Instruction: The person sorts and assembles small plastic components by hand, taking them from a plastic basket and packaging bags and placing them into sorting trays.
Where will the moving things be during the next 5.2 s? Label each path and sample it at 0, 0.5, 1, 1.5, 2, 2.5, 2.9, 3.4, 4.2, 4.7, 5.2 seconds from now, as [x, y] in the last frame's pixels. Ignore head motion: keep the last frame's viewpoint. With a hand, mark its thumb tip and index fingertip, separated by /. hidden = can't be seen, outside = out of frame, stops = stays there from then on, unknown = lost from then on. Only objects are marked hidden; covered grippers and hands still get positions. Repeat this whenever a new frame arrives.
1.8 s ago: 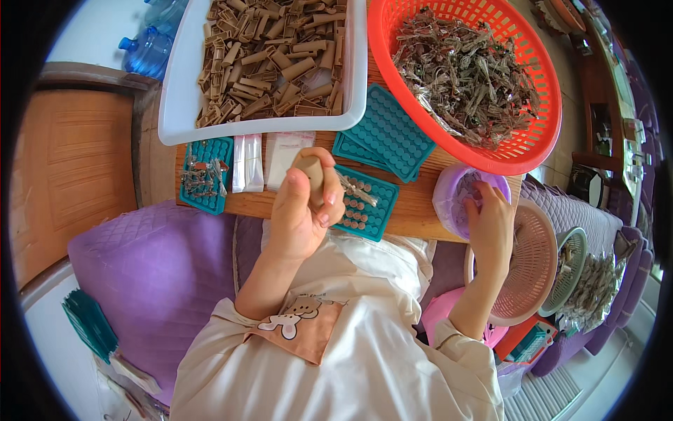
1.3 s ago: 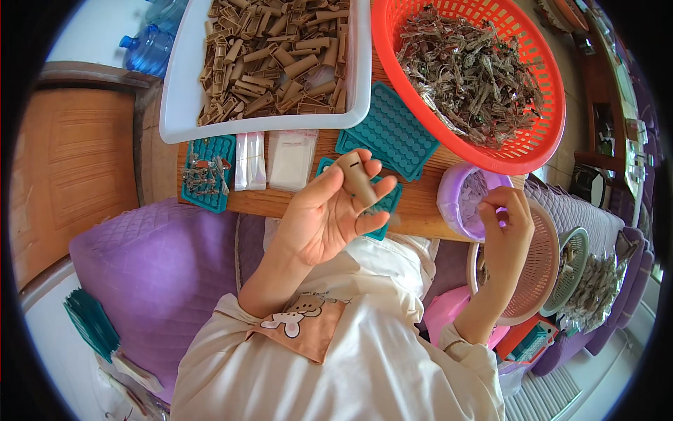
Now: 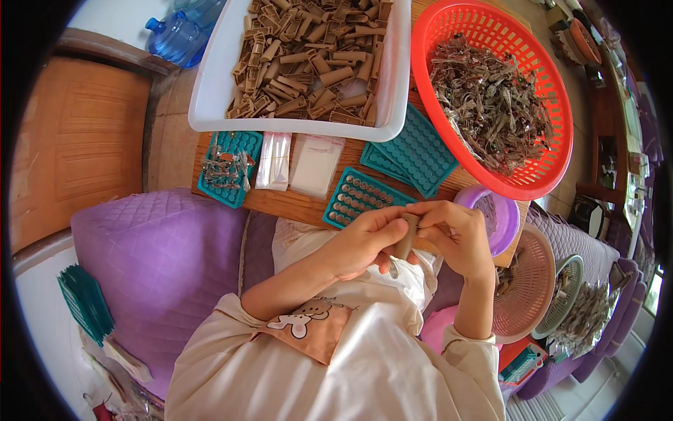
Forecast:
brown plastic cylindrical casing: [406, 235] [419, 252] hidden hidden hidden hidden hidden hidden hidden hidden hidden
brown plastic half shell: hidden hidden hidden hidden [315, 28] [439, 229] [425, 195] [393, 212] [396, 205] [399, 204] [387, 193]
small wired LED component: hidden hidden hidden hidden hidden [582, 149] [507, 204] [437, 217] [408, 217] [400, 211] [388, 192]
left hand: [404, 213]/[420, 218] [427, 243]/[438, 242] [329, 28]/[323, 21] [331, 37]/[319, 19] [321, 24]/[325, 23] [441, 252]/[445, 206] [456, 223]/[450, 203] [429, 233]/[428, 204] [390, 223]/[403, 180] [402, 226]/[408, 182] [380, 188]/[393, 164]
right hand: [421, 229]/[428, 228] [430, 252]/[435, 240] [554, 279]/[558, 274] [527, 147]/[529, 134] [505, 66]/[499, 56] [604, 161]/[582, 154] [499, 210]/[511, 188] [443, 222]/[453, 209] [413, 227]/[427, 221] [407, 228]/[411, 221] [398, 220]/[414, 194]

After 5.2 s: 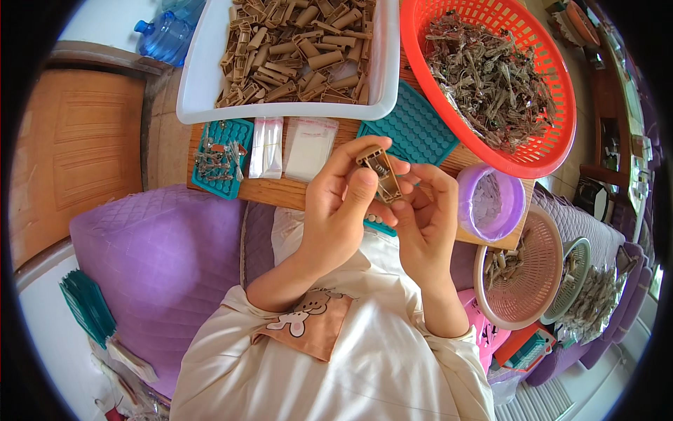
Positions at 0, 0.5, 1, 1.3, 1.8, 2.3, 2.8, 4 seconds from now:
brown plastic half shell: [381, 174] [387, 172] [349, 173] [348, 193] [349, 214] [350, 215] [367, 219] [365, 211]
small wired LED component: [382, 173] [389, 175] [350, 171] [348, 190] [350, 210] [350, 211] hidden hidden
left hand: [371, 168]/[385, 142] [387, 181]/[387, 153] [347, 170]/[350, 147] [345, 191]/[351, 167] [349, 209]/[359, 194] [348, 212]/[359, 196] [369, 226]/[381, 209] [363, 217]/[372, 198]
right hand: [395, 203]/[411, 174] [389, 187]/[398, 151] [393, 211]/[400, 189] [388, 216]/[393, 204] [375, 219]/[380, 204] [390, 221]/[394, 207] [379, 220]/[382, 216] [379, 215]/[382, 209]

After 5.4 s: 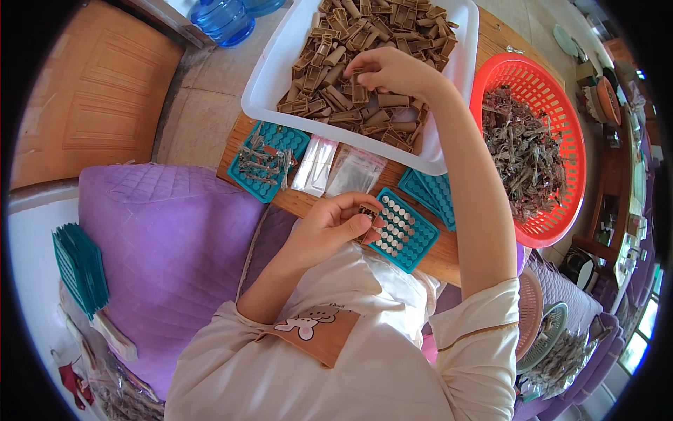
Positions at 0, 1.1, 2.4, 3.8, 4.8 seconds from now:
brown plastic half shell: [367, 219] [373, 228] [373, 206] [411, 240] [407, 229]
brown plastic half shell cover: hidden hidden [415, 16] [412, 231] [412, 223]
left hand: [370, 221]/[380, 208] [379, 239]/[388, 216] [362, 195]/[381, 183] [426, 253]/[422, 217] [405, 219]/[419, 218]
right hand: [360, 81]/[351, 75] [391, 87]/[373, 82] [410, 29]/[415, 15] [387, 241]/[399, 222] [494, 253]/[496, 250]

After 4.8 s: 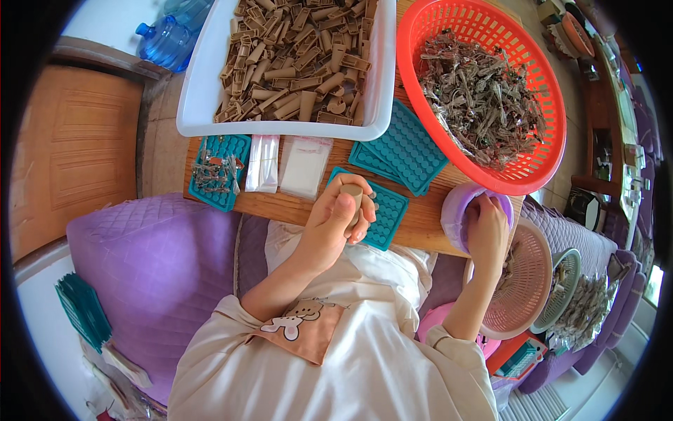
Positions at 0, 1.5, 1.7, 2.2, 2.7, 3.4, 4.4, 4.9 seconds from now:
brown plastic half shell: [350, 205] [379, 218] [379, 222] [406, 245] hidden hidden hidden hidden
brown plastic half shell cover: [354, 197] [382, 217] [383, 221] [409, 245] hidden hidden hidden hidden
brown plastic half shell: hidden hidden hidden hidden hidden [324, 36] [318, 98] [330, 106]
small wired LED component: hidden hidden hidden hidden hidden hidden [543, 116] [543, 93]
left hand: [340, 194]/[366, 190] [368, 196]/[392, 196] [375, 203]/[395, 201] [413, 232]/[424, 229] [343, 62]/[354, 44] [334, 46]/[340, 32] [323, 90]/[330, 86] [334, 102]/[340, 102]
right hand: [477, 209]/[479, 206] [400, 203]/[404, 203] [393, 210]/[398, 209] [416, 244]/[425, 236] [535, 274]/[537, 271] [520, 129]/[522, 122] [552, 116]/[553, 110] [554, 105]/[554, 91]

